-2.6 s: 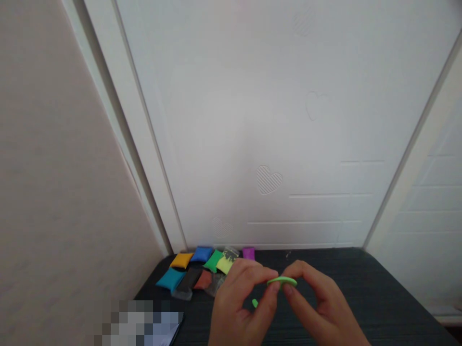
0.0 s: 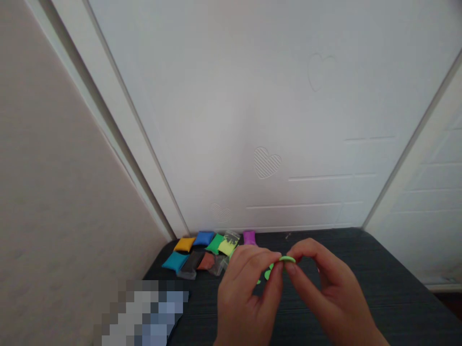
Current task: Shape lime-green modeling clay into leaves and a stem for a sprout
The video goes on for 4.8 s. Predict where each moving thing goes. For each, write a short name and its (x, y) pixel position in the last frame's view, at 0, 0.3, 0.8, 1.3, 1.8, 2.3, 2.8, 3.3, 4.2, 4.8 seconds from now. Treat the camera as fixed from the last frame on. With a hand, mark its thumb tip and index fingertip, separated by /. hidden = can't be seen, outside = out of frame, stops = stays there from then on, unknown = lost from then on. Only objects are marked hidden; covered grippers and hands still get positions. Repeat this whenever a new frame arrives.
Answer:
lime-green clay leaf: (285, 259) (284, 259) (284, 255) (283, 255) (276, 257) (269, 251) (278, 250) (280, 254) (282, 260) (277, 273)
left hand: (279, 267)/(285, 262) (275, 268)/(281, 258) (273, 265)/(280, 257) (273, 264)/(278, 260) (269, 264)/(273, 256) (260, 254)/(262, 247) (269, 256)/(273, 246) (271, 259)/(275, 249) (275, 263)/(275, 247) (270, 267)/(272, 250)
right hand: (291, 268)/(289, 268) (288, 269)/(287, 268) (287, 264)/(285, 262) (286, 264)/(284, 262) (282, 263)/(278, 265) (275, 265)/(270, 260) (283, 257)/(279, 257) (283, 260)/(279, 261) (286, 268)/(273, 252) (275, 289)/(268, 261)

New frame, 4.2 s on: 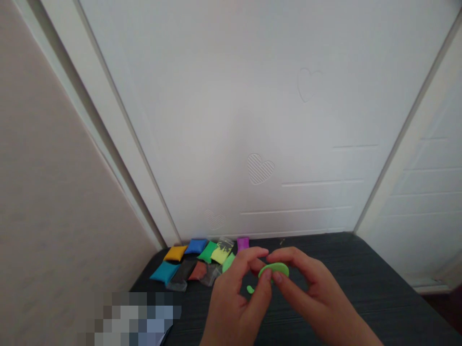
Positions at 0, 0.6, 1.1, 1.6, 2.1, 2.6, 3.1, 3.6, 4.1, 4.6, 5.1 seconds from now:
lime-green clay leaf: (274, 269) (269, 284) (273, 293) (270, 283) (286, 317) (292, 330) (278, 272) (271, 267) (271, 266) (277, 275) (281, 280)
left hand: (267, 273)/(267, 256) (261, 278)/(263, 259) (264, 282)/(265, 258) (265, 285)/(259, 260) (279, 315)/(271, 322) (273, 317)/(274, 322) (272, 287)/(270, 294) (262, 271)/(262, 271) (261, 273)/(267, 269) (263, 281)/(270, 277) (265, 284)/(276, 280)
right hand: (277, 278)/(265, 262) (267, 300)/(260, 271) (269, 307)/(251, 278) (274, 303)/(259, 273) (293, 311)/(282, 298) (298, 324)/(292, 310) (289, 286)/(281, 270) (278, 276)/(277, 269) (280, 276)/(277, 273) (285, 282)/(282, 272) (287, 286)/(282, 278)

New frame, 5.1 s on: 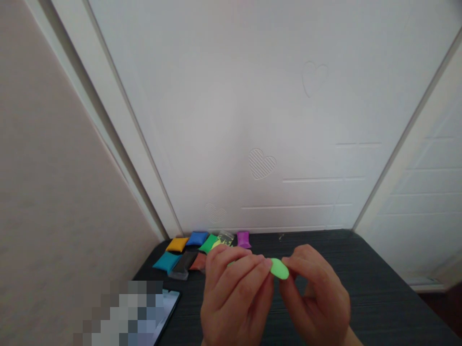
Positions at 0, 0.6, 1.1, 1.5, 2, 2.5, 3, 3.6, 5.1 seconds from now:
lime-green clay leaf: (279, 268) (280, 281) (284, 294) (287, 292) (282, 276) (283, 268) (278, 258) (274, 258) (276, 253)
left hand: (263, 272)/(274, 268) (268, 279)/(276, 281) (270, 291)/(278, 302) (273, 289)/(283, 295) (268, 279)/(278, 274) (270, 276)/(280, 267) (268, 272)/(269, 249) (261, 265)/(267, 253) (267, 268)/(271, 256)
right hand: (284, 274)/(280, 266) (286, 285)/(284, 279) (296, 308)/(292, 308) (298, 305)/(296, 299) (291, 285)/(288, 279) (290, 275)/(284, 265) (293, 270)/(290, 259) (288, 262)/(288, 252) (275, 259)/(272, 252)

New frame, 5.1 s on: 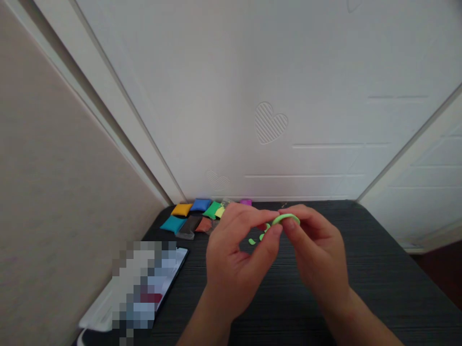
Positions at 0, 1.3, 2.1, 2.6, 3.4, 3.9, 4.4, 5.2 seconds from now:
lime-green clay leaf: (286, 217) (280, 228) (287, 248) (259, 257) (245, 260) (242, 263) (235, 272) (226, 248)
left hand: (275, 232)/(280, 220) (276, 247)/(288, 227) (260, 230)/(291, 229) (223, 218)/(300, 231) (209, 220)/(295, 246) (209, 220)/(298, 265) (211, 227)/(298, 267) (186, 220)/(256, 240)
right hand: (284, 223)/(281, 216) (277, 238)/(276, 246) (283, 254)/(279, 265) (254, 267)/(256, 270) (247, 270)/(237, 243) (242, 276)/(233, 251) unknown

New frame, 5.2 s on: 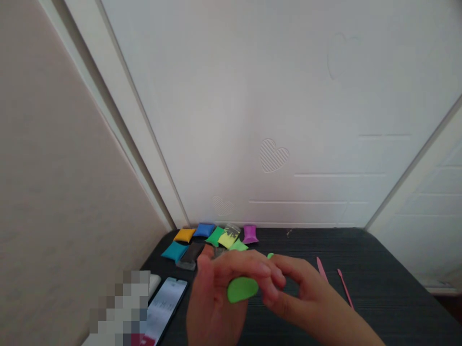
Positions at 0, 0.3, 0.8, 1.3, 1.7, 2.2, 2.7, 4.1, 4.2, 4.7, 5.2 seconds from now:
lime-green clay leaf: (243, 288) (248, 286) (268, 261) (289, 276) (282, 287) (276, 289) (272, 286) (272, 277) (271, 280) (273, 280) (276, 281)
left hand: (204, 256)/(270, 281) (230, 260)/(290, 281) (268, 281)/(277, 256) (276, 273)/(281, 269) (270, 280)/(272, 275) (273, 284)/(274, 285) (271, 285)/(273, 282) (269, 279)/(268, 274) (268, 279)/(268, 273) (270, 281)/(269, 279) (270, 281)/(271, 280)
right hand: (263, 299)/(261, 295) (253, 291)/(248, 289) (267, 271)/(273, 274) (288, 273)/(294, 277) (281, 286)/(283, 284) (279, 288)/(277, 286) (276, 285)/(274, 285) (274, 285)/(270, 271) (272, 294)/(268, 274) (278, 285)/(272, 277) (281, 283)/(277, 276)

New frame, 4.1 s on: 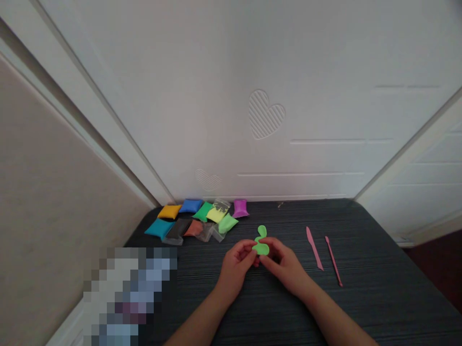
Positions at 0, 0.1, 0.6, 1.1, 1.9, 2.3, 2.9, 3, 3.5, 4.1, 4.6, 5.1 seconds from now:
lime-green clay leaf: (261, 249) (260, 252) (262, 252) (264, 253) (264, 255) (272, 248) (284, 235) (284, 234) (280, 242) (275, 251) (273, 256) (273, 255)
lime-green clay two-leaf piece: (262, 233) (262, 233) (262, 233) (262, 233) (262, 233) (262, 233) (263, 234) (263, 235) (259, 249) (260, 262) stops
left hand: (258, 251)/(257, 246) (257, 251)/(257, 246) (259, 253)/(258, 251) (258, 253)/(260, 252) (259, 254)/(259, 252) (255, 253)/(257, 246) (265, 241)/(266, 219) (265, 241)/(266, 218) (263, 247)/(260, 240) (264, 260)/(259, 254) stops
right hand: (263, 257)/(259, 244) (261, 264)/(257, 247) (267, 256)/(261, 249) (270, 254)/(266, 247) (269, 256)/(266, 250) (275, 248)/(274, 246) (289, 236)/(287, 234) (288, 235)/(287, 233) (284, 241)/(284, 239) (277, 250)/(276, 247) (275, 253)/(274, 253) (273, 255)/(270, 248)

